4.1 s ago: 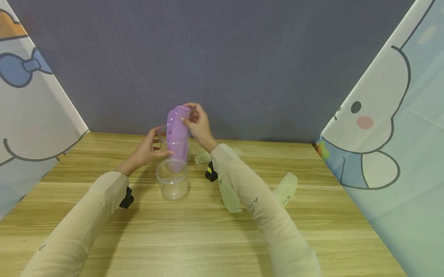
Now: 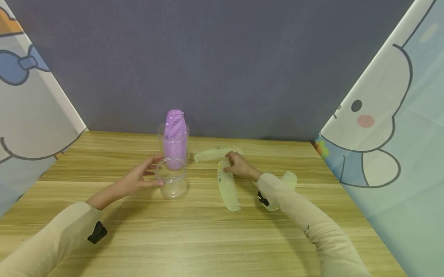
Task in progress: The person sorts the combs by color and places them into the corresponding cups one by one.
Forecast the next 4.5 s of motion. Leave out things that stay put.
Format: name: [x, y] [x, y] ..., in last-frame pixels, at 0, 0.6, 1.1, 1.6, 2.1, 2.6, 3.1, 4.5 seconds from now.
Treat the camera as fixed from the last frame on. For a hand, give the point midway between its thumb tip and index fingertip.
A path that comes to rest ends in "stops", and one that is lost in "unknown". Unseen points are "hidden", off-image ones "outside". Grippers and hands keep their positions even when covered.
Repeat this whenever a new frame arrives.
pale green plastic comb: [227, 185] [227, 185] [227, 186] [227, 185] [227, 184] [226, 178] [223, 161] [181, 134]
right hand: [222, 164] [222, 168] [221, 167] [224, 162] [227, 158] [226, 152] [226, 135] [192, 106]

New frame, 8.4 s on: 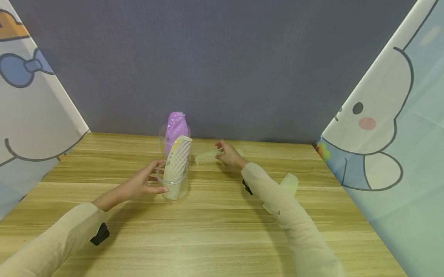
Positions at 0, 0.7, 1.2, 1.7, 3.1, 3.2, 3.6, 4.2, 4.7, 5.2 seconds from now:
pale green plastic comb: [216, 155] [217, 155] [217, 155] [218, 156] [222, 156] [223, 155] [222, 149] [222, 138] [219, 129] [204, 129]
right hand: [214, 152] [213, 154] [213, 154] [213, 155] [218, 149] [218, 148] [222, 141] [225, 130] [224, 122] [208, 123]

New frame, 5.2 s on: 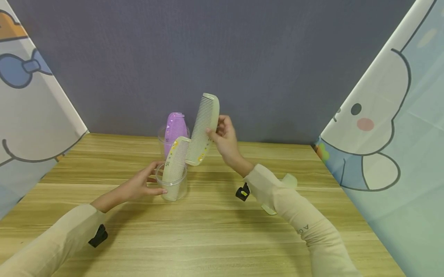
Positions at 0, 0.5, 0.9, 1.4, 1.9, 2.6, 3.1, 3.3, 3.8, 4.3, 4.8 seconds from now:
pale green plastic comb: [204, 130] [187, 139] [179, 150] [178, 158] [175, 167] stops
right hand: [207, 124] [189, 134] [182, 145] [180, 153] [177, 157] [183, 153] [183, 153] [183, 153] [185, 155] [201, 158] [227, 162]

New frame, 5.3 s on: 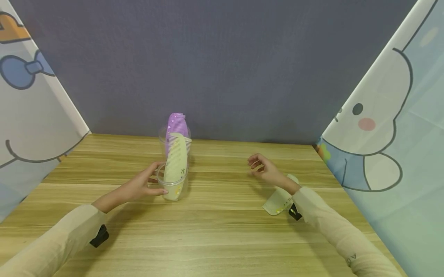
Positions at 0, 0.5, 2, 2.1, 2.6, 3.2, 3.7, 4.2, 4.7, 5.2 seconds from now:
pale green plastic comb: [280, 197] [280, 197] [280, 194] [280, 193] [280, 194] [281, 194] [282, 196] [284, 196] [281, 189] [272, 179]
right hand: [250, 169] [268, 177] [284, 199] [285, 200] [284, 200] [284, 200] [286, 198] [288, 196] [284, 190] [272, 178]

